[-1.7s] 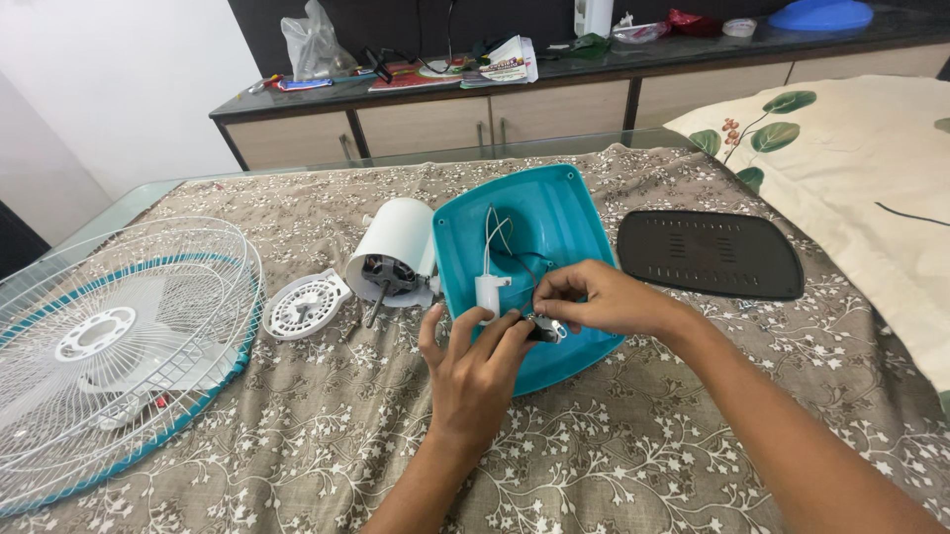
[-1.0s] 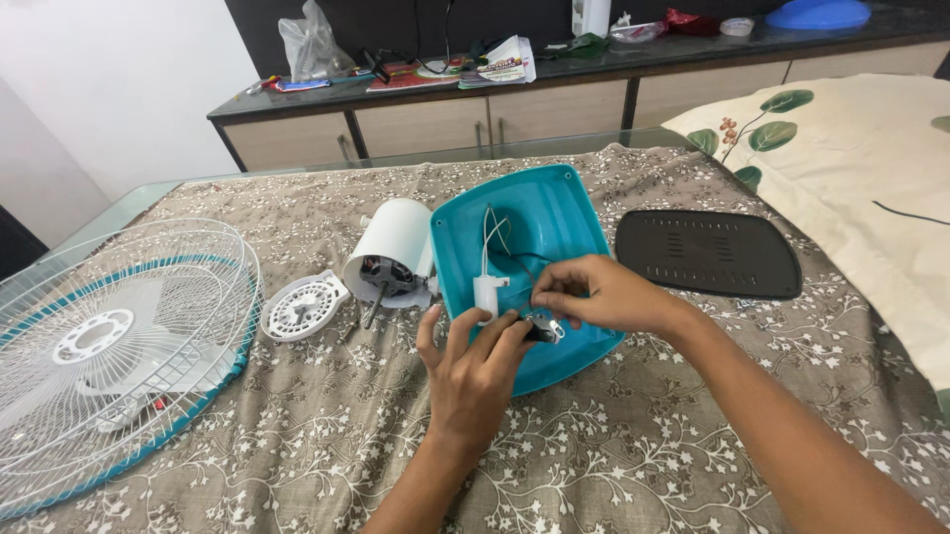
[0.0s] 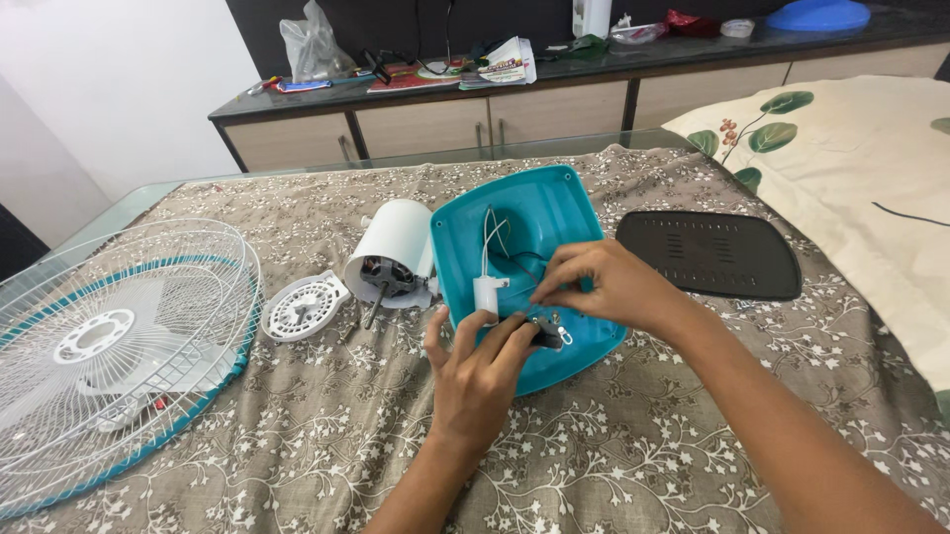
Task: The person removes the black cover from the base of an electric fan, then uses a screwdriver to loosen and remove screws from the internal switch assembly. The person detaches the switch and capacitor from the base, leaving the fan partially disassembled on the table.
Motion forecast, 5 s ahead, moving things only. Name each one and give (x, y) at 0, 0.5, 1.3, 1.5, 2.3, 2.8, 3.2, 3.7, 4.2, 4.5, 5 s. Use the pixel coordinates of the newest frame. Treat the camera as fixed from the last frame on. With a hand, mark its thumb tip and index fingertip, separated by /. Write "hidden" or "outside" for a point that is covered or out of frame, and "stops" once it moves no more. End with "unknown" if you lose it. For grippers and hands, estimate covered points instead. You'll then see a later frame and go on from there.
left hand: (534, 348)/(530, 325) (526, 355)/(546, 331) (535, 342)/(511, 306) (540, 352)/(512, 310) (529, 352)/(511, 316) (530, 352)/(513, 316) stops
right hand: (549, 308)/(535, 299) (552, 311)/(538, 302) (545, 312)/(533, 307) (542, 317)/(532, 310) (542, 321)/(526, 315) (539, 323)/(525, 320) (532, 321)/(525, 318) (540, 326)/(527, 320) (535, 321)/(528, 321) stops

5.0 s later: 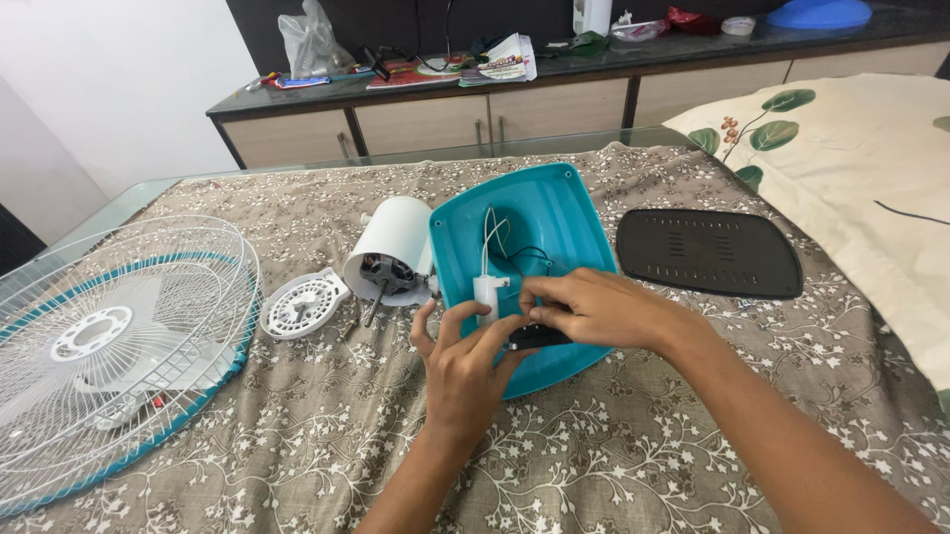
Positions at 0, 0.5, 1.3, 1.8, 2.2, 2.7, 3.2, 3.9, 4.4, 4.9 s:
black switch assembly: (539, 335) (540, 333) (538, 330) (532, 327) (534, 328) (530, 326) (519, 318) (533, 325) stops
left hand: (535, 350)/(522, 316) (534, 350)/(519, 316) (532, 348)/(517, 314) (534, 346)/(515, 311) (531, 347)/(515, 312) (530, 344)/(513, 311) (522, 337)/(499, 307) (531, 344)/(510, 312) stops

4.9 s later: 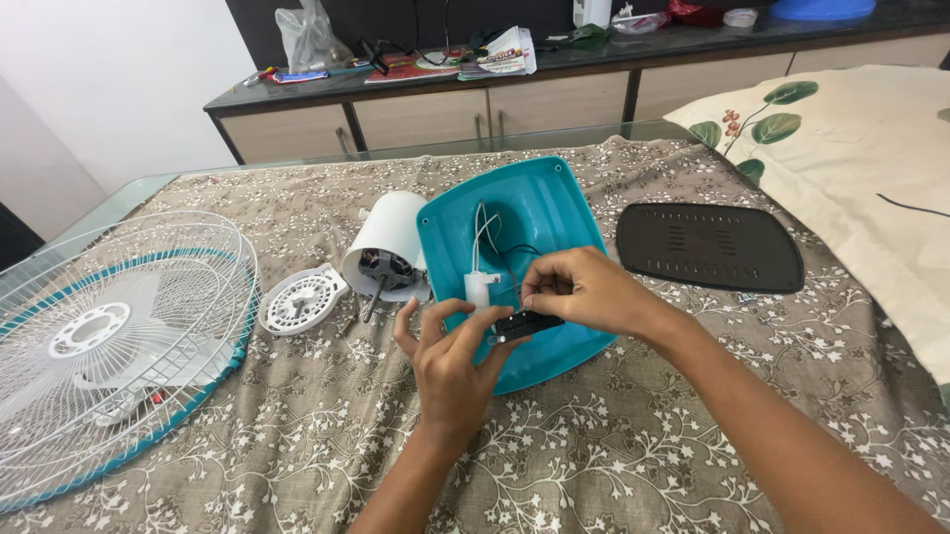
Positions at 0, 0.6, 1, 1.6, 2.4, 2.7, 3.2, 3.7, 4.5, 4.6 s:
black switch assembly: (527, 322) (527, 323) (538, 330) (538, 331) (538, 329) (532, 323) (520, 322) (616, 288) (727, 308) (729, 307)
left hand: (524, 341)/(507, 310) (522, 342)/(505, 310) (529, 346)/(515, 316) (532, 348)/(516, 316) (532, 349)/(511, 318) (529, 346)/(505, 315) (517, 343)/(496, 311) (519, 336)/(474, 280) (500, 326)/(466, 279) (502, 327)/(470, 283)
right hand: (529, 306)/(530, 304) (525, 308)/(530, 307) (533, 306)/(532, 300) (531, 309)/(519, 303) (556, 304)/(539, 289) (549, 261)/(533, 244) (533, 353)/(507, 307) (629, 308)/(615, 271) (720, 322)/(731, 292) (720, 324)/(729, 294)

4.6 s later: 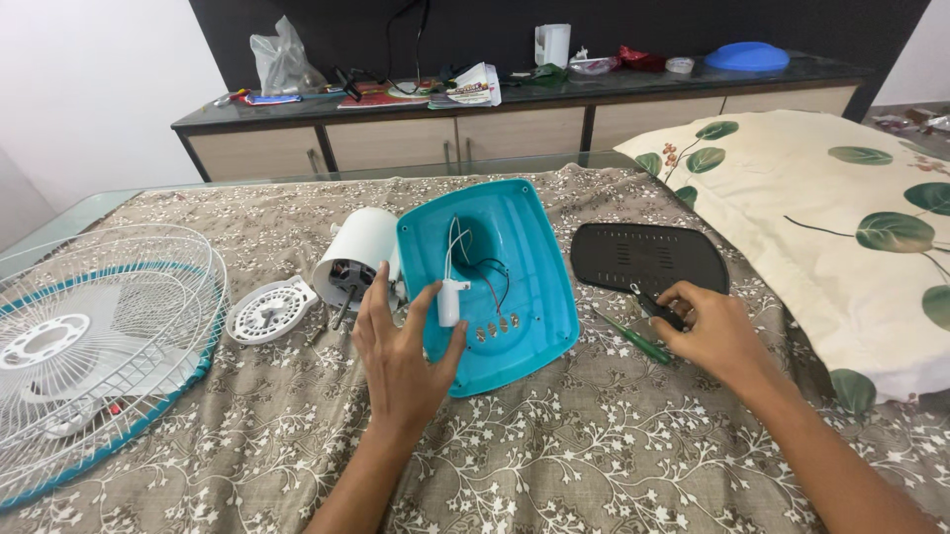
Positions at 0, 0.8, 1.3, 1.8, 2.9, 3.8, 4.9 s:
green-handled screwdriver: (635, 337) (620, 332) (611, 319) (476, 313) (459, 313) (459, 306) (445, 300)
right hand: (654, 326)/(662, 300) (627, 347)/(638, 335) (614, 332)/(627, 316) (492, 314)/(505, 313) (477, 311)/(489, 310) (479, 304)/(489, 302) (469, 304)/(476, 288)

